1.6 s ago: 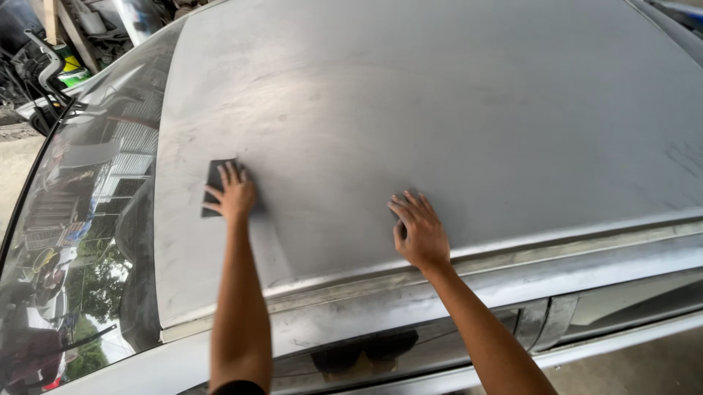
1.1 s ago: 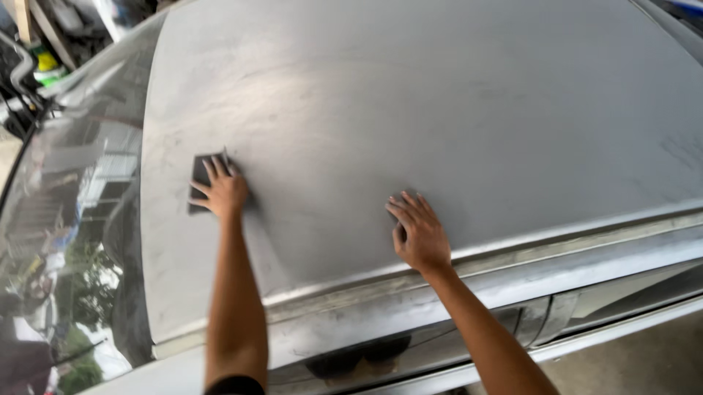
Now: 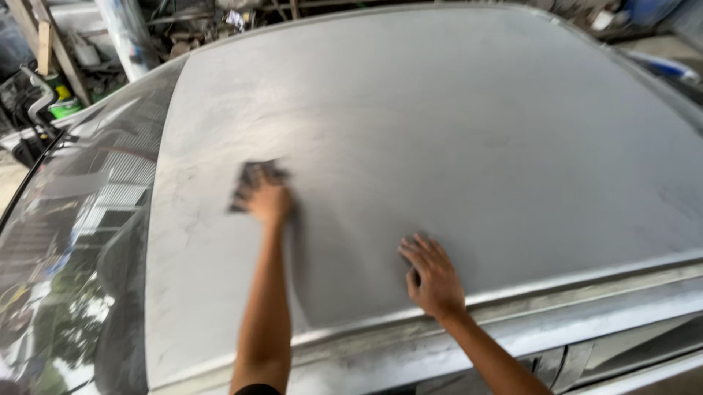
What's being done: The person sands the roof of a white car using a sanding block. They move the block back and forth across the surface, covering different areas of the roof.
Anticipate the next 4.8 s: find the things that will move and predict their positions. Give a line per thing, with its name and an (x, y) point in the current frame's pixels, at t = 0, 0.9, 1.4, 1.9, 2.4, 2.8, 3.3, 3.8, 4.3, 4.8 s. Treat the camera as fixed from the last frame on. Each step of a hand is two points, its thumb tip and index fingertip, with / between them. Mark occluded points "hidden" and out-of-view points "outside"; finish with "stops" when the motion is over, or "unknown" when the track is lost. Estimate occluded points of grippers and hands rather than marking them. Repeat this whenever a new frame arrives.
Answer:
dark gray sanding pad: (254, 187) (352, 231) (353, 273) (334, 296) (333, 290) (377, 251) (369, 242) (381, 222) (358, 224) (361, 209)
left hand: (289, 183)/(273, 164) (367, 249)/(370, 227) (335, 310)/(337, 290) (287, 313)/(278, 291) (295, 311)/(282, 284) (287, 313)/(274, 287) (285, 317)/(273, 294) (284, 318)/(273, 295) (295, 317)/(289, 286) (299, 319)/(296, 289)
right hand: (414, 268)/(402, 248) (405, 266)/(407, 232) (348, 290)/(325, 265) (322, 328)/(312, 297) (319, 305)/(320, 270) (360, 265)/(371, 237) (352, 258)/(366, 229) (360, 240)/(373, 216) (342, 238)/(354, 210) (340, 227)/(351, 201)

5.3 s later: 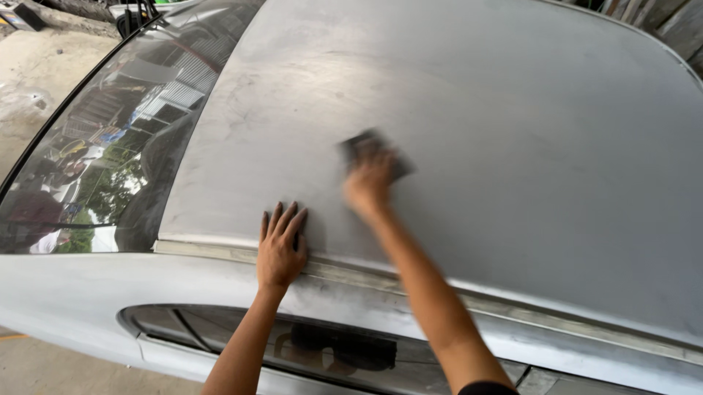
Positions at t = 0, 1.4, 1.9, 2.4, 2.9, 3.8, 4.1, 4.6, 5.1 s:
dark gray sanding pad: (376, 158) (453, 126) (351, 162) (377, 211) (400, 248) (520, 238) (447, 228) (499, 224) (538, 229)
left hand: (299, 235)/(304, 208) (295, 235)/(301, 208) (300, 227)/(295, 199) (342, 244)/(358, 224) (367, 246)/(380, 227) (341, 250)/(354, 229) (335, 249)/(346, 225) (330, 249)/(344, 227) (328, 248)/(341, 225)
right hand: (356, 162)/(375, 141) (420, 114)/(440, 99) (359, 151)/(358, 148) (389, 212)/(397, 206) (402, 269)/(389, 230) (462, 239)/(473, 215) (430, 239)/(441, 214) (467, 227)/(483, 207) (479, 223)/(497, 205)

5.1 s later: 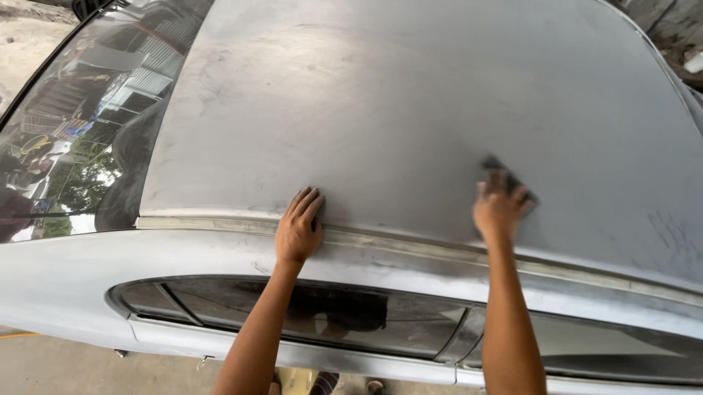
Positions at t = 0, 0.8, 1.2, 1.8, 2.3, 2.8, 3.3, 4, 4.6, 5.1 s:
dark gray sanding pad: (505, 188) (401, 184) (384, 163) (450, 149) (405, 143) (395, 132) (386, 128) (438, 98) (352, 118) (396, 77)
left hand: (310, 218)/(321, 195) (308, 220)/(320, 197) (314, 221)/(322, 196) (331, 216)/(331, 188) (332, 207)/(332, 184) (330, 210)/(336, 182) (330, 214)/(339, 184) (328, 214)/(337, 185) (344, 197)/(356, 173) (353, 151)/(361, 130)
right hand: (452, 186)/(469, 169) (393, 195)/(398, 172) (377, 169)/(390, 146) (422, 156)/(439, 136) (396, 152)/(403, 133) (386, 144)/(392, 121) (381, 136)/(386, 114) (408, 104)/(422, 90) (353, 119)/(355, 100) (377, 92)/(383, 74)

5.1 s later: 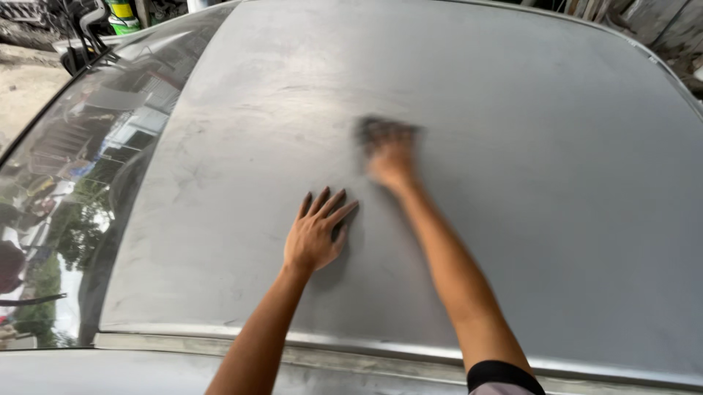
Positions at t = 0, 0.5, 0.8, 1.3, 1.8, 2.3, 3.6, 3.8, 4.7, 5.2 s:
dark gray sanding pad: (388, 136) (404, 124) (500, 128) (486, 132) (467, 136) (401, 119) (381, 216) (402, 208) (260, 127) (261, 135)
left hand: (343, 228)/(352, 203) (339, 231)/(350, 202) (338, 230)/(350, 202) (338, 230)/(349, 202) (345, 227)/(353, 199) (350, 224)/(355, 197) (389, 249)/(404, 212) (420, 243)/(429, 203) (299, 129)/(281, 108) (284, 150)/(280, 123)
right hand: (368, 154)/(373, 133) (389, 134)/(397, 116) (454, 124)/(467, 111) (460, 140)/(466, 118) (435, 138)/(447, 121) (376, 125)/(382, 105) (438, 204)/(448, 182) (447, 216)/(463, 190) stops

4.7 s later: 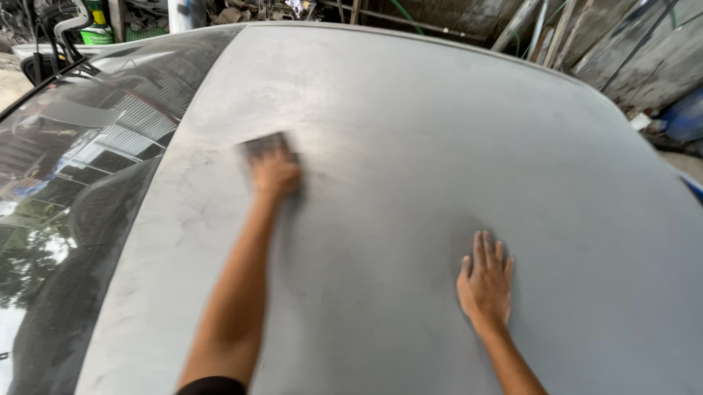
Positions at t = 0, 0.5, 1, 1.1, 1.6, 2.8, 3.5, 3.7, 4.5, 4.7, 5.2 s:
dark gray sanding pad: (266, 156) (268, 165) (276, 172) (186, 169) (251, 148) (446, 201) (273, 166) (221, 170) (307, 163) (239, 165) (208, 180)
left hand: (309, 160)/(289, 137) (293, 182)/(288, 153) (281, 194)/(279, 158) (241, 167)/(229, 137) (326, 160)/(321, 134) (447, 215)/(452, 189) (299, 201)/(305, 169) (258, 182)/(258, 157) (320, 183)/(323, 167) (296, 176)/(285, 155) (244, 180)/(237, 153)
right hand: (468, 258)/(482, 234) (467, 260)/(480, 234) (469, 259)/(482, 233) (469, 260)/(482, 234) (468, 262)/(481, 236) (479, 270)/(494, 242) (479, 264)/(490, 236) (481, 264)/(492, 236) (492, 258)/(502, 231) (491, 262)/(502, 236) (482, 255)/(493, 228)

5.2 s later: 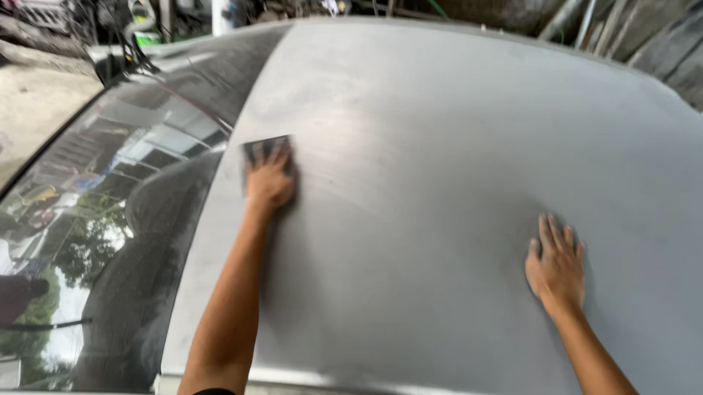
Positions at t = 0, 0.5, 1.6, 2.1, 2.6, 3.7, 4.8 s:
dark gray sanding pad: (268, 165) (275, 283) (180, 229) (58, 388) (173, 371) (443, 288) (372, 260)
left hand: (300, 165)/(293, 140) (308, 297)/(293, 258) (219, 226)/(211, 197) (79, 390)/(30, 362) (226, 391)/(196, 354) (487, 325)/(475, 276) (360, 274)/(371, 248)
right hand: (534, 242)/(546, 216) (522, 238)/(533, 212) (515, 235)/(525, 210) (508, 234)/(518, 210) (490, 226)/(505, 204) (520, 231)/(528, 215) (493, 244)/(506, 218)

